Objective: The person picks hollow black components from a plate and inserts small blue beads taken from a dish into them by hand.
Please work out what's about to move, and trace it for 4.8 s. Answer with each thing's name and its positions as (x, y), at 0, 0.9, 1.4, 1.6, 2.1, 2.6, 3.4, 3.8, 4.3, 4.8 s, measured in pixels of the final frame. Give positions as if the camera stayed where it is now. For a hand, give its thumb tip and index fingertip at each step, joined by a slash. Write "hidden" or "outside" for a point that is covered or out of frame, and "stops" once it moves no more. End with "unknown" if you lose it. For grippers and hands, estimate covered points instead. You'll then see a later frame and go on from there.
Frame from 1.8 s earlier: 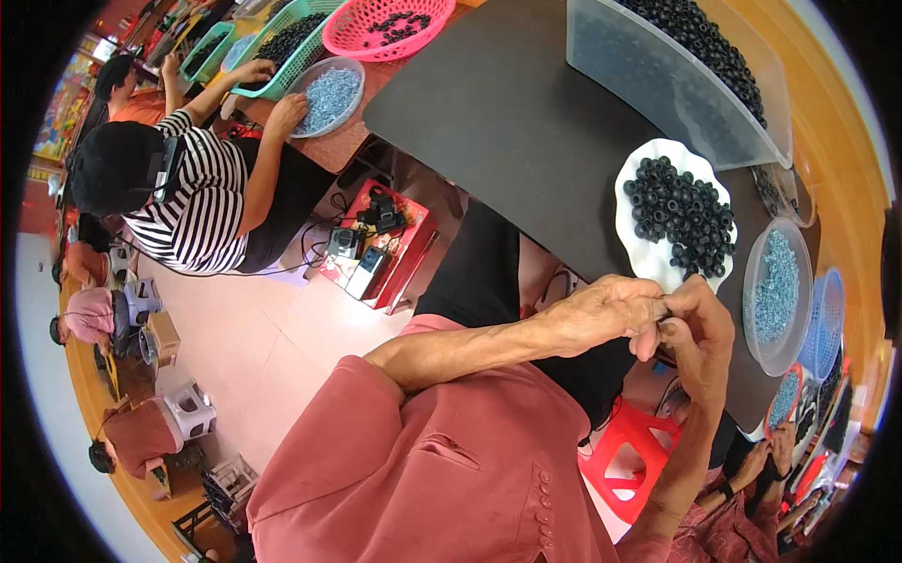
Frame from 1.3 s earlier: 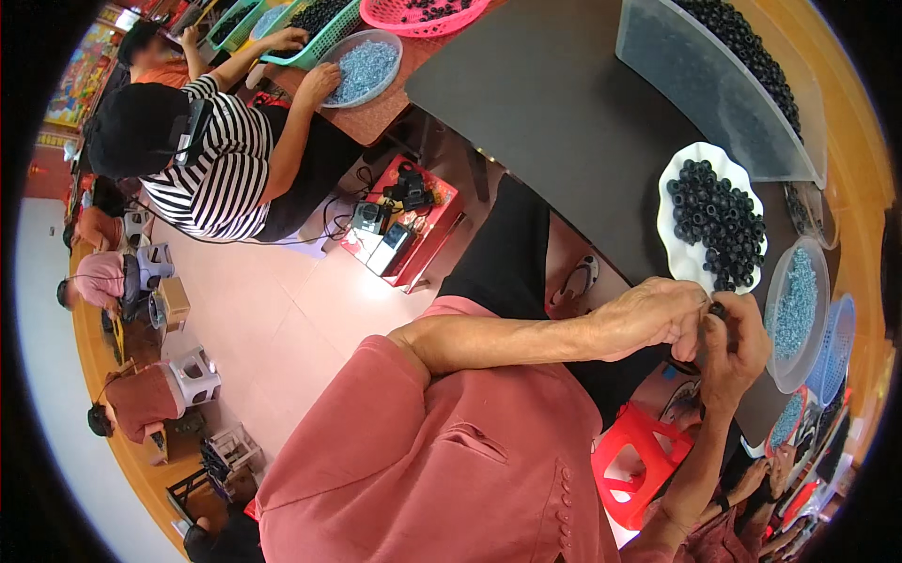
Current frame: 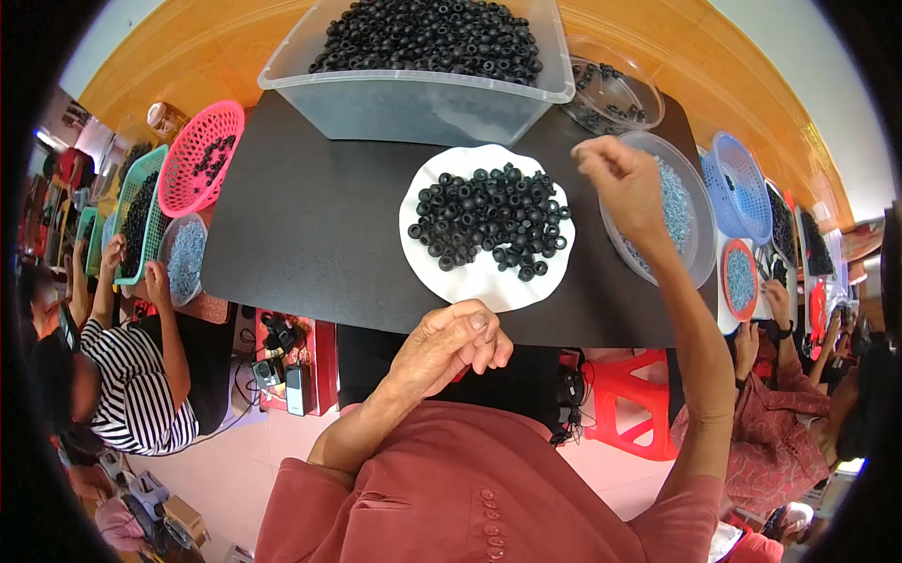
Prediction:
hollow black component: hidden (488, 287) (492, 308) (488, 317) (495, 323) (493, 322) (493, 329) (496, 321) (489, 323) (505, 330)
left hand: (476, 311)/(489, 344) (461, 282)/(499, 284) (468, 305)/(499, 297) (463, 306)/(504, 306) (475, 314)/(514, 322) (472, 312)/(508, 318) (471, 316)/(505, 324) (475, 318)/(492, 307) (470, 316)/(487, 307) (477, 323)/(502, 313)
right hand: (583, 160)/(581, 155) (491, 304)/(492, 259) (494, 325)/(494, 290) (495, 327)/(496, 296) (496, 335)/(499, 314) (494, 333)/(497, 310) (495, 342)/(499, 317) (497, 333)/(505, 310) (493, 337)/(499, 313) (501, 346)/(507, 314)

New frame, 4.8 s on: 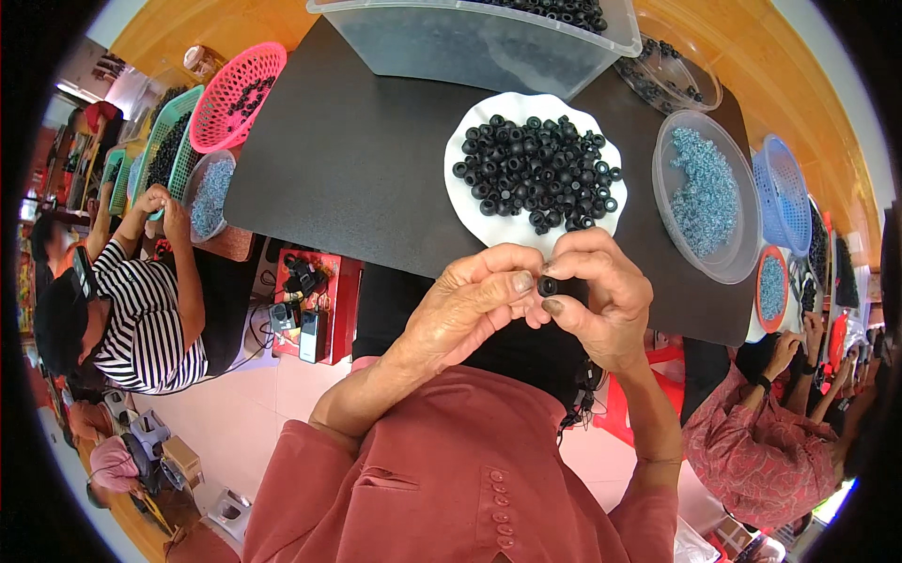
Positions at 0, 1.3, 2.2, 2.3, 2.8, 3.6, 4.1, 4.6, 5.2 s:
hollow black component: (547, 286) (527, 275) (530, 278) (529, 278) (532, 280) stops
right hand: (540, 303)/(550, 269) (691, 172)/(687, 163) (669, 181)/(667, 165) (688, 173)/(685, 161) (679, 193)/(676, 186) (678, 177)/(677, 175) (688, 178)/(686, 173) (677, 178)/(676, 176) (678, 178)/(681, 177)

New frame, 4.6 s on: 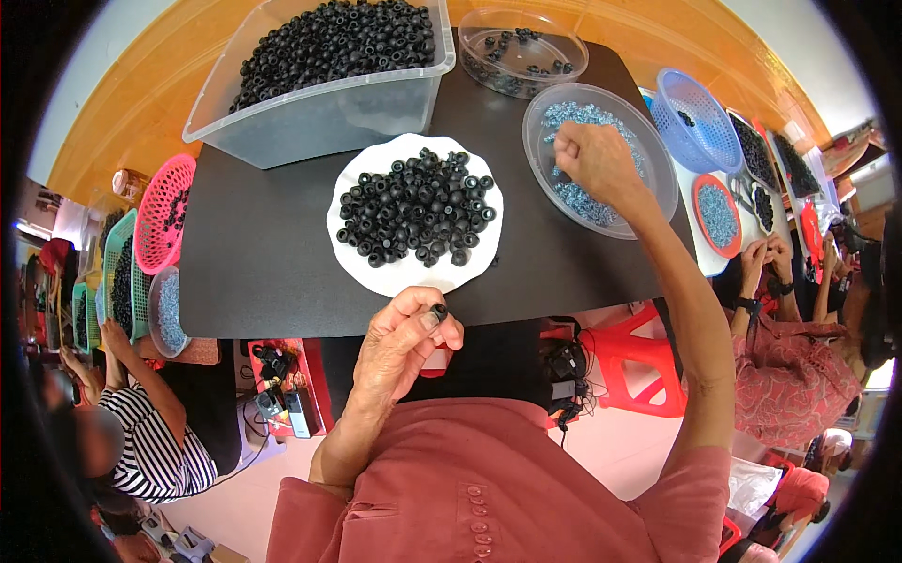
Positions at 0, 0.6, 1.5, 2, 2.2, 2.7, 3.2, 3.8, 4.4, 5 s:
right hand: (566, 155)/(565, 154) (568, 155)/(572, 153) (459, 305)/(459, 295) (461, 301)/(444, 292) (459, 293)/(447, 288) (482, 235)/(471, 228) (458, 274)/(441, 260) (452, 285)/(449, 279) (452, 288)/(431, 282) (445, 297)/(434, 296)

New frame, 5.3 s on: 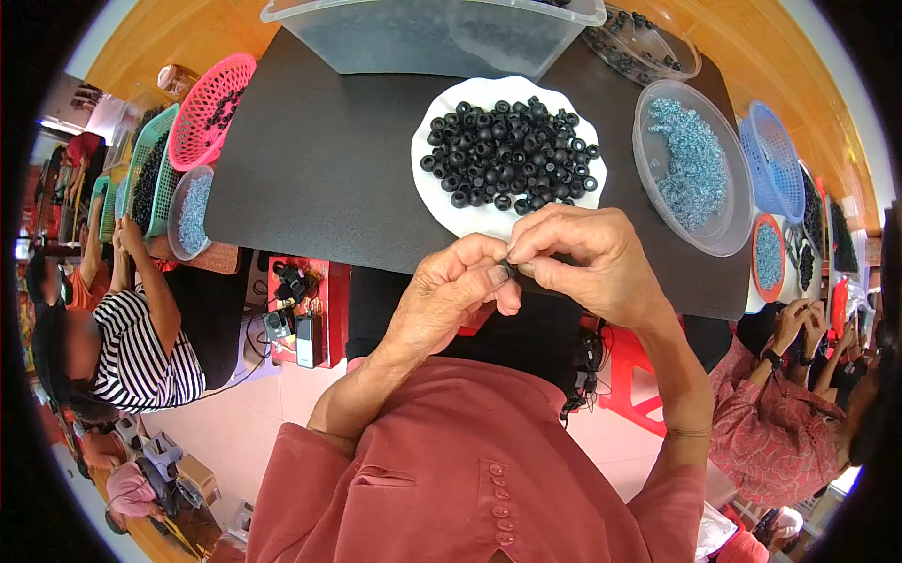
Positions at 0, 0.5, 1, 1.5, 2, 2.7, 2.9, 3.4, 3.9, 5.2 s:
hollow black component: (506, 267) (508, 266) (510, 267) (511, 272) (516, 268) (520, 279) (519, 277) (520, 274) (522, 279) (525, 282)
right hand: (535, 270)/(519, 259) (537, 269)/(523, 260) (535, 262)/(522, 254) (527, 282)/(518, 267) (533, 270)/(538, 268) (537, 292)/(538, 280) (535, 286)/(541, 277) (535, 284)/(543, 278) (534, 288)/(525, 270) (524, 301)/(522, 284)

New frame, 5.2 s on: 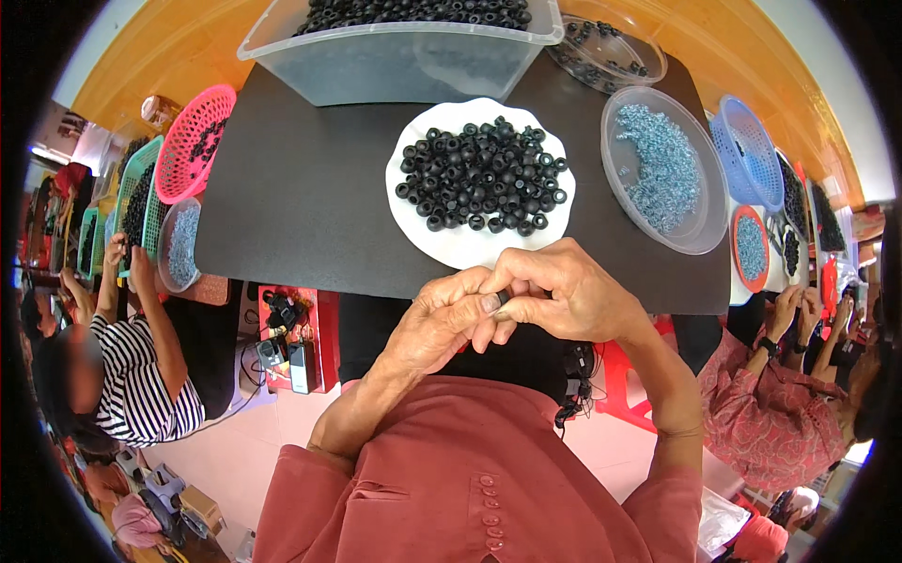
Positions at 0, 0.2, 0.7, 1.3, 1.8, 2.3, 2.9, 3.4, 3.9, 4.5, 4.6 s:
hollow black component: (502, 297) (502, 293) (557, 194) hidden hidden hidden hidden hidden hidden hidden hidden
hollow black component: hidden hidden hidden hidden hidden (503, 246) (505, 273) (496, 286) (471, 282) stops
left hand: (490, 293)/(509, 306) (486, 286)/(513, 294) (479, 277)/(518, 270) (497, 306)/(523, 312) (509, 310)/(529, 313) (460, 253)/(494, 253) (487, 274)/(512, 263) (485, 290)/(500, 282) (460, 286)/(476, 280) stops
right hand: (502, 315)/(499, 299) (501, 311)/(494, 293) (554, 211)/(562, 193) (588, 104)/(588, 103) (553, 180)/(540, 156) (510, 265)/(503, 235) (510, 289)/(518, 255) (517, 279)/(518, 264) (591, 152)/(587, 141) (637, 134)/(636, 124) (633, 149)/(634, 140)

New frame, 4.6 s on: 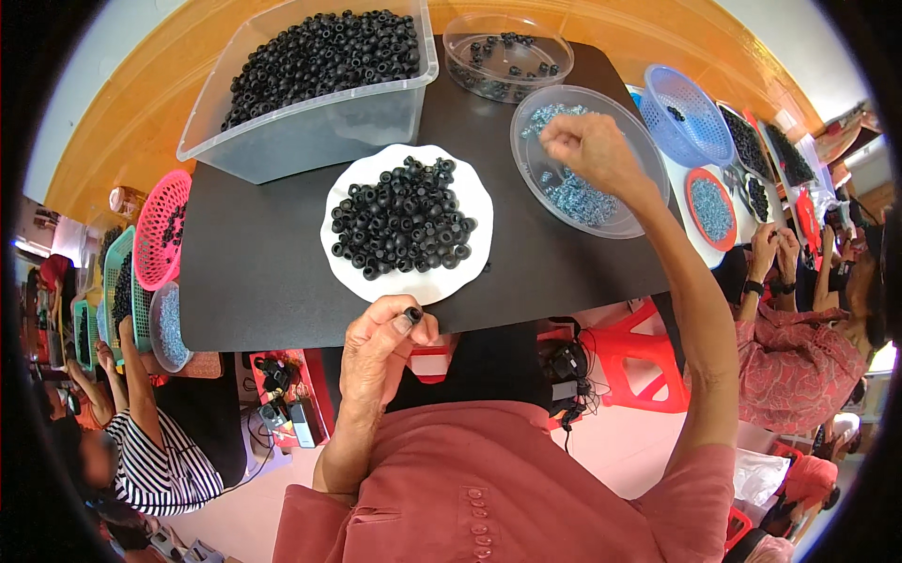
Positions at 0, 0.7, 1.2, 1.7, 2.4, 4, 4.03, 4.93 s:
right hand: (553, 150)/(552, 140) (560, 180)/(553, 177) (555, 173)/(551, 171) (537, 171)/(541, 164) (434, 305)/(424, 297) (451, 179)/(456, 169) (452, 178)/(456, 168) (434, 303)/(421, 297)

